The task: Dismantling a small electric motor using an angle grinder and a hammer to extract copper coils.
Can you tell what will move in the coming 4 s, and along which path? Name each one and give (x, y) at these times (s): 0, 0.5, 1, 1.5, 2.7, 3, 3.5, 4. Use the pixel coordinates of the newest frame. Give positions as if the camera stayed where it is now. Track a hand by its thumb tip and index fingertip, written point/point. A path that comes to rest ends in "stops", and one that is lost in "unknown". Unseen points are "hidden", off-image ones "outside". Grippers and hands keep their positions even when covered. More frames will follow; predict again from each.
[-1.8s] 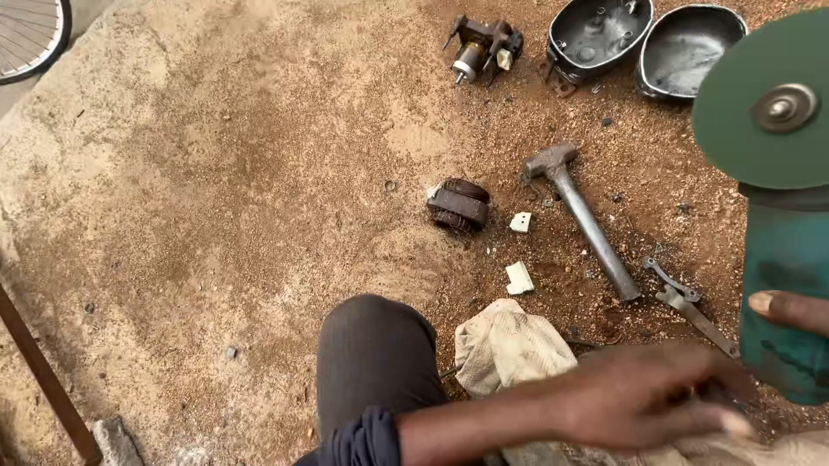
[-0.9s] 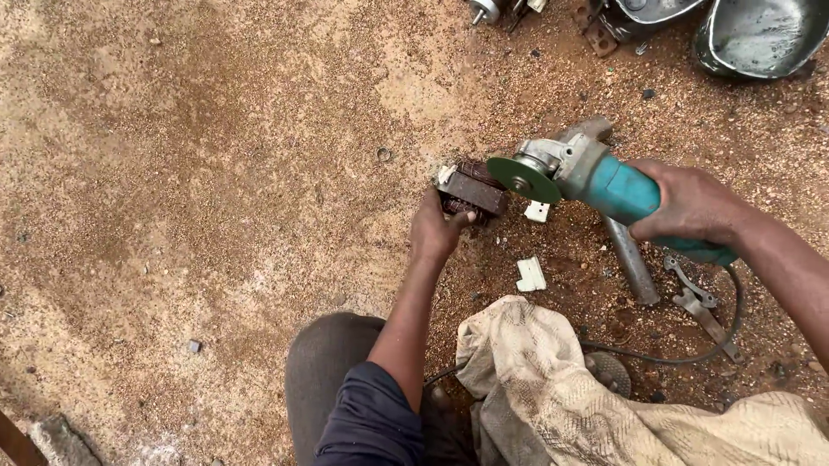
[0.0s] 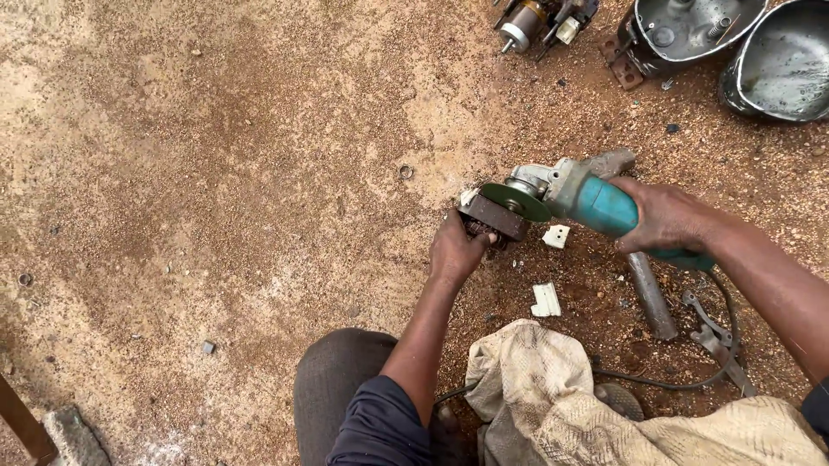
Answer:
teal angle grinder with green disc: (589, 201) (587, 195) (590, 198) (597, 203) (598, 208) (601, 213) (594, 208) (595, 207)
right hand: (620, 256)/(606, 184) (619, 251)/(604, 181) (623, 253)/(607, 187) (629, 256)/(615, 187) (627, 261)/(617, 193) stops

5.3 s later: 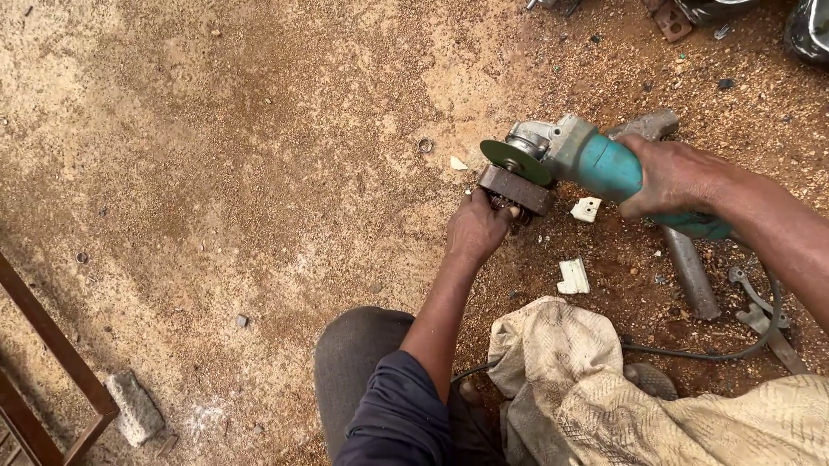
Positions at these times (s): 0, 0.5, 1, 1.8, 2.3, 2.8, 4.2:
teal angle grinder with green disc: (593, 162) (596, 161) (594, 159) (631, 179) (633, 184) (632, 186) (735, 176)
left hand: (515, 211)/(485, 207) (515, 210)/(484, 203) (511, 210)/(482, 202) (508, 209)/(478, 204) (508, 208)/(478, 203) (509, 208)/(478, 203) (533, 212)/(513, 220)
right hand: (626, 222)/(618, 153) (631, 221)/(624, 150) (631, 218)/(620, 149) (668, 239)/(656, 171) (665, 240)/(656, 171) (662, 242)/(654, 175) (745, 247)/(773, 169)

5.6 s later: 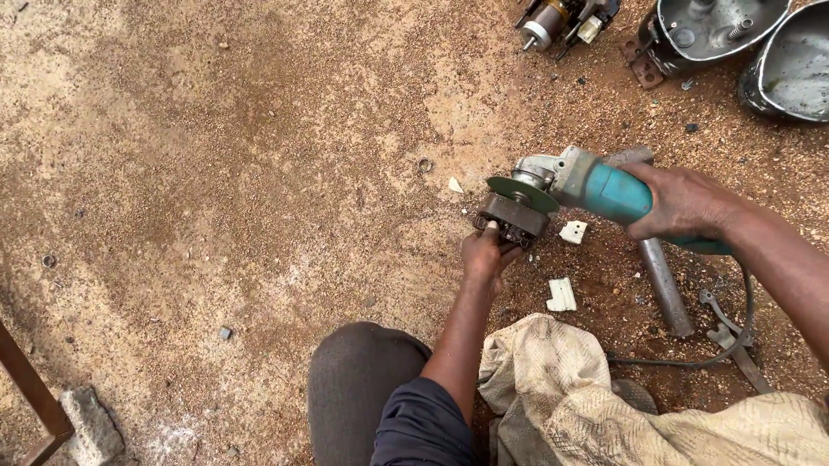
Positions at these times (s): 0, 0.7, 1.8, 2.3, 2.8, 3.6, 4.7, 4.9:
teal angle grinder with green disc: (600, 188) (614, 189) (614, 186) (639, 189) (640, 192) (642, 199) (637, 200) (645, 205)
motor stator with copper coils: (513, 216) (522, 218) (534, 221) stops
left hand: (490, 227)/(497, 228) (497, 229)/(505, 232) (510, 234)/(510, 237) stops
right hand: (637, 241)/(618, 174) (650, 242)/(633, 177) (657, 240)/(635, 175) (674, 245)/(665, 180) (677, 249)/(665, 185) (677, 252)/(668, 186) (672, 256)/(663, 190) (675, 259)/(666, 191)

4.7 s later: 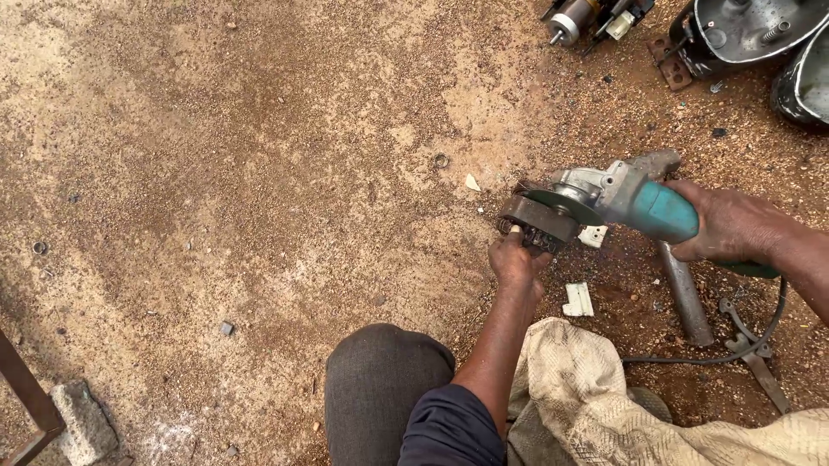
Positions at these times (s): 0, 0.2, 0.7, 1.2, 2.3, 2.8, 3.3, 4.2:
teal angle grinder with green disc: (644, 205) (651, 209) (643, 211) (675, 202) (622, 204) (627, 197) (677, 215) (644, 210)
motor stator with copper coils: (540, 219) (541, 219) (537, 221) (515, 207) (525, 229) stops
left hand: (512, 234)/(511, 237) (512, 233)/(510, 236) (509, 233)/(510, 235) (510, 226)/(513, 222) (496, 242)/(507, 242) stops
right hand: (677, 262)/(670, 195) (680, 265)/(673, 197) (674, 267)/(672, 200) (686, 265)/(702, 195) (656, 255)/(645, 187) (658, 255)/(646, 184) (709, 274)/(701, 201) (675, 261)/(668, 197)

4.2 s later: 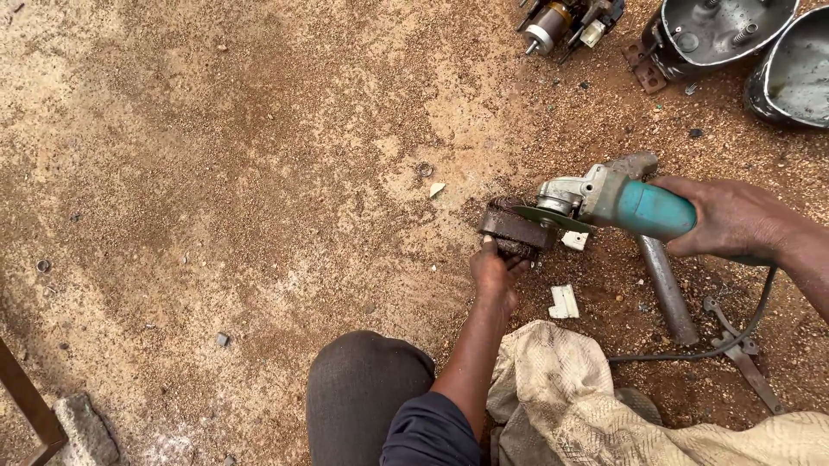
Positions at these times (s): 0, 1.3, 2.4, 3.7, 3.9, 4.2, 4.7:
teal angle grinder with green disc: (633, 206) (609, 203) (608, 209) (628, 219) (626, 219) (623, 217) (612, 211)
left hand: (489, 242)/(501, 244) (492, 246)/(506, 246) (497, 245)/(510, 244) (498, 244)/(511, 241) (498, 244)/(510, 242) (499, 244)/(507, 241) (509, 249)/(501, 251)
right hand: (665, 256)/(656, 192) (652, 252)/(631, 187) (648, 262)/(629, 191) (662, 272)/(651, 207) (658, 274)/(649, 205) (660, 271)/(647, 202) (654, 267)/(639, 193)

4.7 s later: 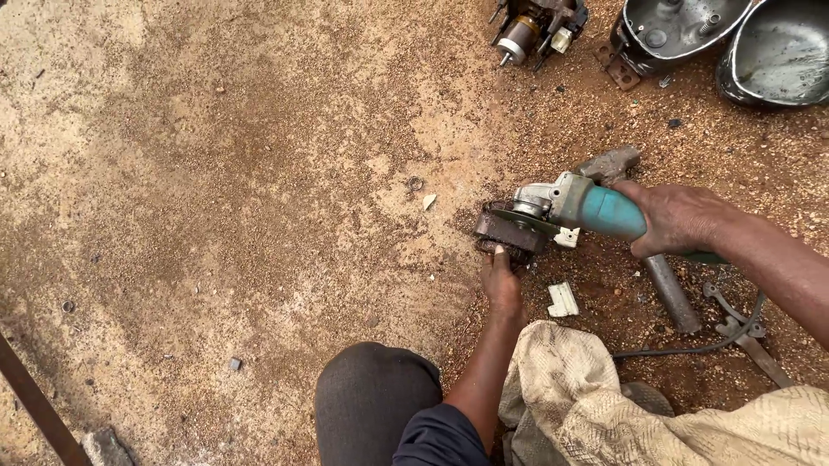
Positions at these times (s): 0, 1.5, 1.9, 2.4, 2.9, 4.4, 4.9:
teal angle grinder with green disc: (593, 208) (665, 185) (610, 202) (603, 198) (590, 203) stops
left hand: (499, 252)/(493, 255) (474, 240)/(490, 229) (478, 250)/(491, 246) (486, 254)/(499, 253) (490, 255)/(504, 254) (498, 254)/(508, 251) (498, 254)/(508, 253)
right hand: (638, 260)/(619, 189) (686, 242)/(692, 169) (643, 252)/(633, 185) (646, 245)/(628, 180) (635, 253)/(612, 185) (642, 259)/(620, 189) (638, 259)/(617, 189)

